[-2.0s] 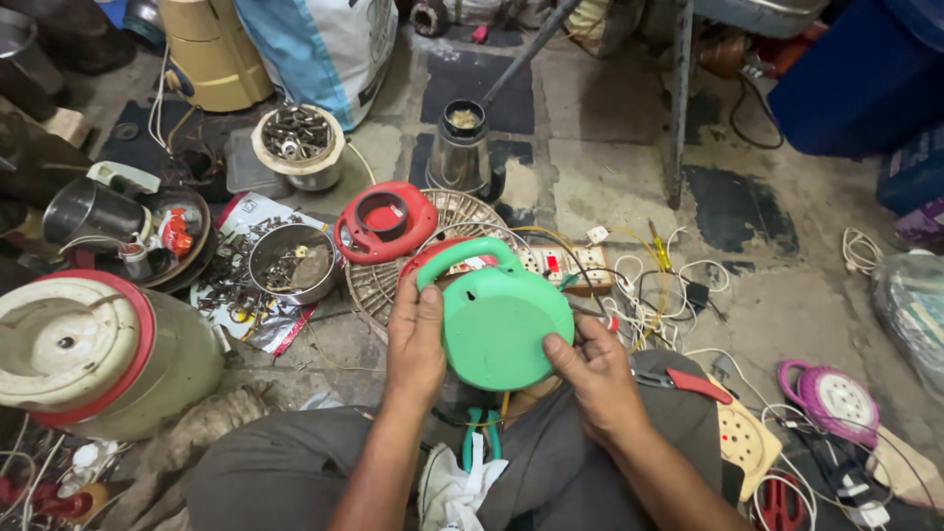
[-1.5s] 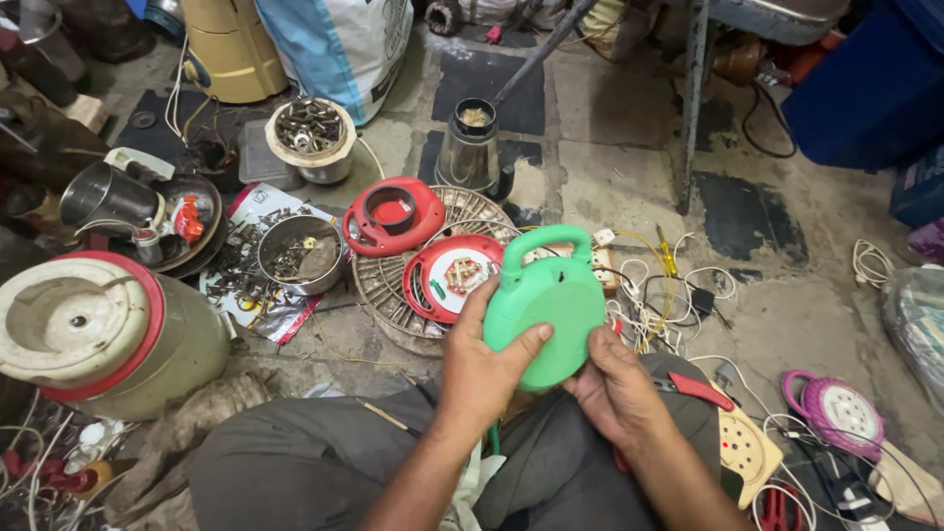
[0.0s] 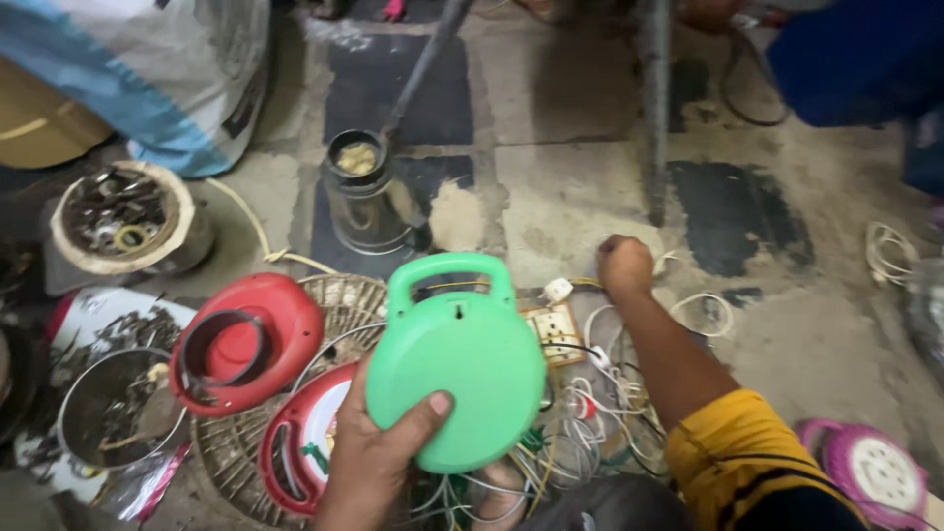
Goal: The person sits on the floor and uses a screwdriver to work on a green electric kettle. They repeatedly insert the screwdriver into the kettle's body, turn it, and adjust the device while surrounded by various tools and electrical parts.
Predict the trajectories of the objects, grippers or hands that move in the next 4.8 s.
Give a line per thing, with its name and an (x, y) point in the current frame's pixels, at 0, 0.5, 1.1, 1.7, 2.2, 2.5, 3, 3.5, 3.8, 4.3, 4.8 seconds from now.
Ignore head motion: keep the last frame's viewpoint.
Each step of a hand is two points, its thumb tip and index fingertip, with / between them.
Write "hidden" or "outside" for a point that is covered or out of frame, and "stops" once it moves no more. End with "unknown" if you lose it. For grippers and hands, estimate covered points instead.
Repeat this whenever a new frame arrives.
green round plastic casing with handle: (456, 369) (450, 374) (452, 389) (450, 384) (443, 374) (439, 372) (432, 379) (434, 382) (436, 381) (429, 378) (426, 371)
yellow screwdriver: hidden hidden hidden hidden (649, 279) (665, 254) (531, 342) (513, 338) (511, 332) (490, 338) (528, 341)
left hand: (439, 398)/(420, 343) (432, 402)/(419, 352) (441, 416)/(426, 363) (433, 409)/(420, 356) (427, 395)/(421, 351) (413, 389)/(416, 348) (407, 402)/(407, 354) (411, 403)/(411, 349) (417, 403)/(409, 347) (416, 400)/(404, 346) (424, 401)/(389, 343)
right hand: (601, 253)/(603, 249) (562, 275)/(563, 271) (506, 329)/(520, 320) (566, 264)/(555, 257) (651, 294)/(665, 286) (661, 250)/(668, 246) (533, 348)/(565, 296) (519, 344)/(539, 287) (510, 339)/(536, 287) (503, 338)/(516, 294) (541, 366)/(550, 325)

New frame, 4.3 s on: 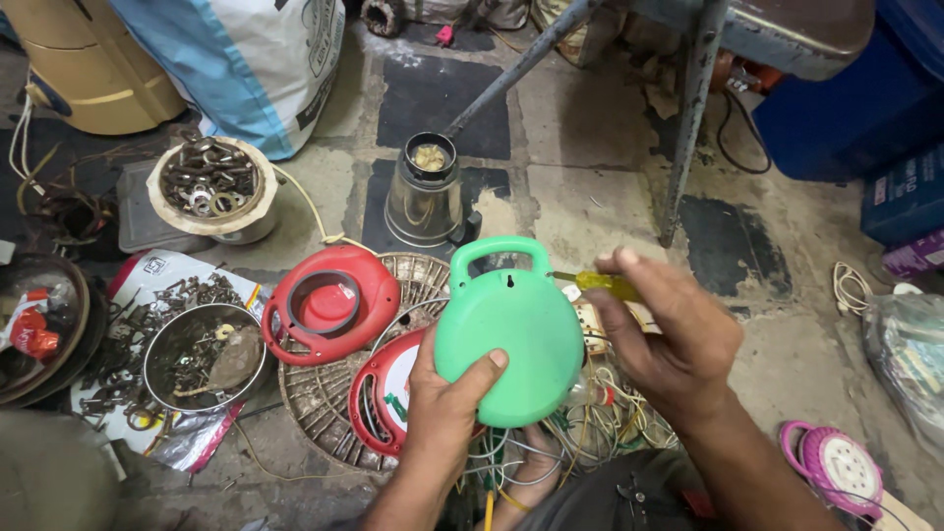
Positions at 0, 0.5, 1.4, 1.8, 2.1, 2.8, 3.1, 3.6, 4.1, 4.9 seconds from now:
green round plastic casing with handle: (507, 338) (506, 331) (550, 333) (551, 337) (554, 340) (556, 340) (554, 345) (529, 347) (566, 336) (509, 366)
yellow screwdriver: (602, 283) (614, 297) (644, 310) (652, 322) (648, 312) (653, 321) (648, 317) (648, 338) (623, 423) (570, 255)
left hand: (500, 353)/(481, 312) (505, 356)/(470, 307) (551, 381)/(514, 309) (553, 384)/(516, 310) (556, 388)/(519, 314) (555, 388)/(520, 314) (555, 392)/(519, 317) (534, 379)/(505, 311) (555, 381)/(530, 334) (491, 358)/(488, 333)
right hand: (600, 291)/(632, 245) (620, 321)/(632, 286) (651, 328)/(654, 308) (641, 342)/(652, 319) (654, 329)/(651, 322) (651, 332)/(649, 327) (664, 323)/(651, 325) (652, 357)/(636, 353) (610, 361)/(605, 363) (564, 264)/(566, 253)

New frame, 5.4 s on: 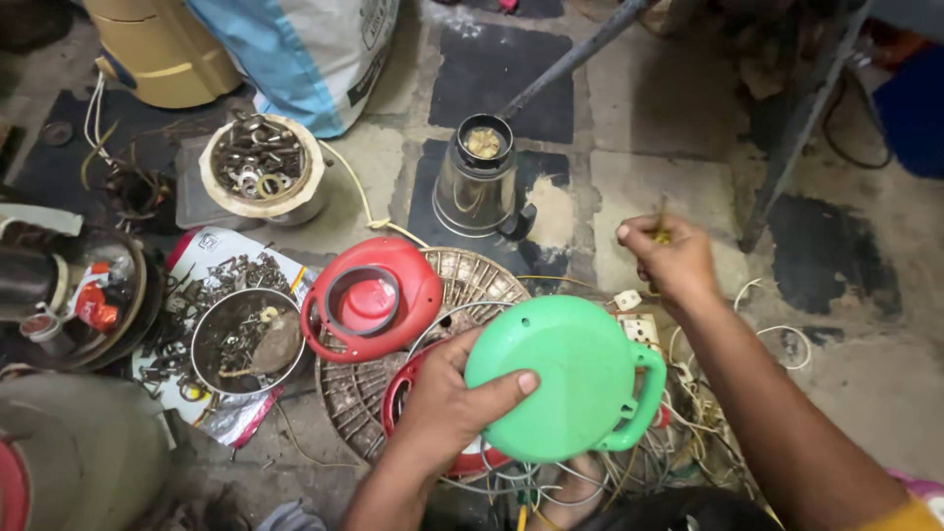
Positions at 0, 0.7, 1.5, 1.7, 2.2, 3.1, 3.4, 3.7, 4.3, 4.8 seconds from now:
green round plastic casing with handle: (558, 378) (561, 406) (573, 390) (576, 388) (589, 395) (586, 396) (589, 393) (582, 394) (585, 395) (576, 371)
yellow screwdriver: (659, 230) (627, 322) (623, 408) (622, 405) (651, 413) (647, 407) (662, 406) (653, 412) (641, 416) (756, 377)
left hand: (530, 378)/(531, 340) (555, 408)/(546, 347) (570, 401)/(552, 340) (582, 409)/(552, 342) (602, 432)/(571, 359) (598, 434)/(567, 361) (598, 434)/(566, 356) (591, 437)/(565, 358) (593, 436)/(561, 358) (537, 384)/(524, 325)
right hand: (622, 236)/(626, 233) (574, 357)/(565, 320) (636, 446)/(614, 394) (648, 444)/(633, 395) (661, 438)/(657, 416) (665, 431)/(654, 407) (663, 437)/(662, 409) (658, 439)/(652, 406) (661, 444)/(637, 430) (717, 369)/(685, 373)

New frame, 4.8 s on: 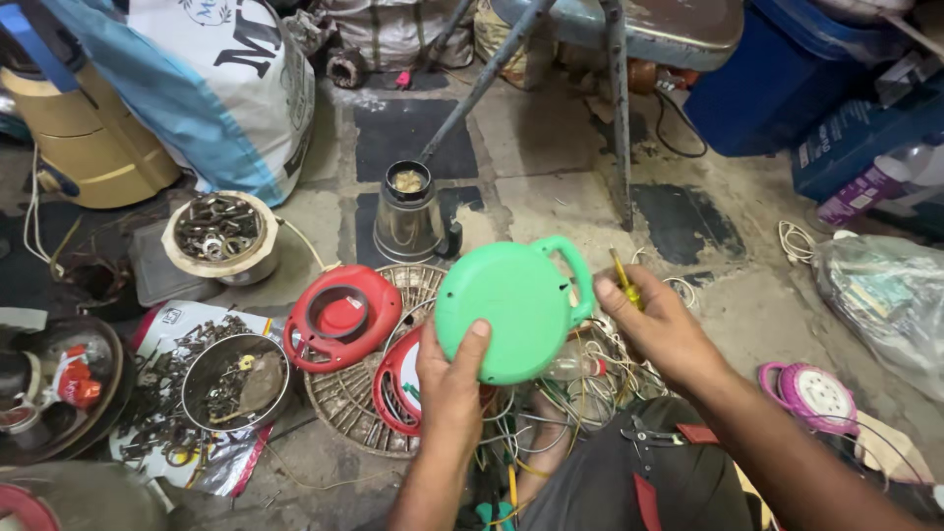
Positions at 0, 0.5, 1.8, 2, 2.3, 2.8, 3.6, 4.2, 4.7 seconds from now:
green round plastic casing with handle: (509, 311) (508, 354) (486, 327) (483, 328) (481, 329) (478, 323) (478, 321) (479, 320) (484, 309)
yellow screwdriver: (627, 285) (582, 295) (537, 252) (524, 256) (520, 255) (517, 260) (526, 272) stops
left hand: (483, 324)/(465, 293) (494, 348)/(489, 320) (476, 331)/(462, 306) (477, 331)/(461, 307) (480, 334)/(457, 306) (480, 328)/(457, 303) (470, 324)/(452, 302) (478, 325)/(454, 298) (492, 331)/(453, 293)
right hand: (601, 285)/(586, 300) (577, 306)/(562, 314) (503, 271)/(500, 267) (494, 275)/(494, 271) (488, 272)/(490, 268) (484, 268)/(492, 261) (527, 289)/(512, 267) (527, 286)/(517, 270) (538, 280)/(540, 271)

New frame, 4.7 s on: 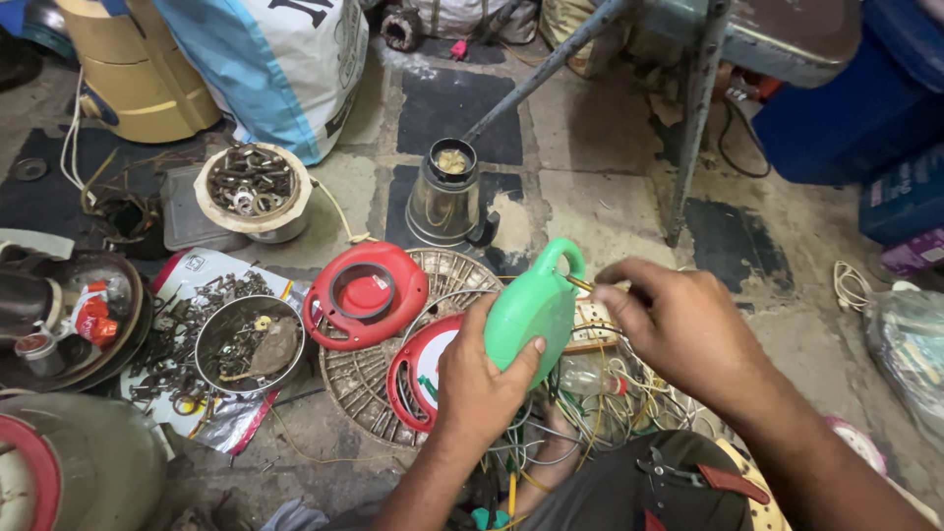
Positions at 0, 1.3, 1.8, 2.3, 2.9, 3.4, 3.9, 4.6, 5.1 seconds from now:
green round plastic casing with handle: (533, 317) (553, 315) (556, 313) (553, 311) (552, 309) (556, 317) (555, 395) (537, 299) (526, 321)
yellow screwdriver: (588, 288) (619, 295) (631, 312) (622, 302) (646, 333) (648, 347) (656, 343) (631, 313) (642, 256)
left hand: (538, 343)/(500, 294) (560, 349)/(528, 292) (562, 352)/(534, 295) (557, 349)/(532, 289) (556, 349)/(527, 288) (561, 356)/(531, 296) (552, 385)/(551, 343) (525, 319)/(507, 285) (515, 331)/(501, 291)
right hand: (602, 297)/(603, 286) (638, 307)/(629, 301) (632, 317)/(622, 308) (641, 309)/(619, 311) (645, 305)/(618, 322) (636, 324)/(615, 333) (621, 352)/(605, 334) (613, 314)/(595, 322) (631, 259)/(638, 257)

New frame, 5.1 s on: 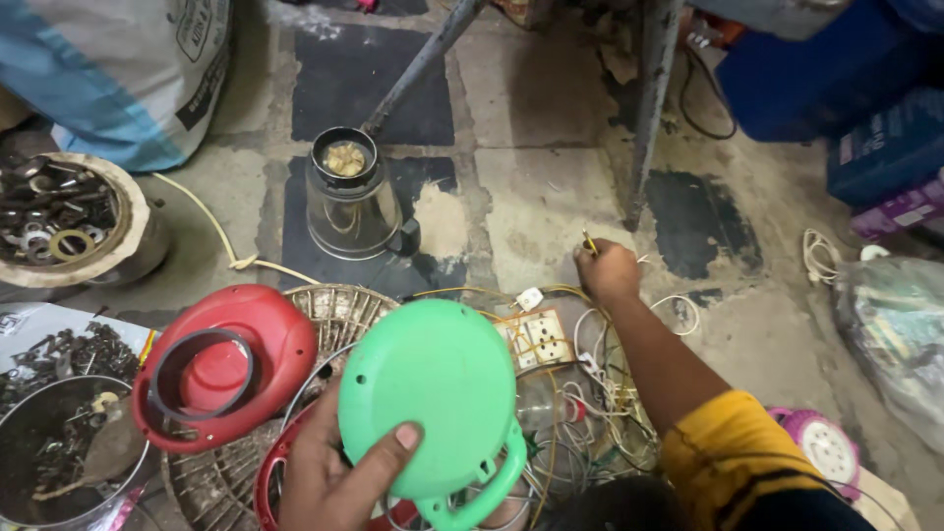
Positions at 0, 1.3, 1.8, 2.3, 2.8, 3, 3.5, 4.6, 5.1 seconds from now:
green round plastic casing with handle: (429, 406) (433, 472) (462, 472) (460, 459) (479, 458) (487, 453) (492, 460) (489, 494) (478, 507)
yellow screwdriver: (592, 246) (493, 365) outside (499, 510) (543, 471) (542, 496) (522, 524) outside outside
left hand: (411, 429)/(397, 361) (419, 506)/(393, 394) (442, 519)/(418, 405) (471, 519)/(399, 413) (487, 517)/(420, 421) (489, 515)/(424, 421) (491, 513)/(434, 415) outside/(427, 452) outside/(415, 475)
right hand: (579, 252)/(587, 247) (488, 420)/(459, 337) outside/(441, 505) outside/(520, 493) (566, 495)/(564, 465) (568, 507)/(557, 490) outside outside outside

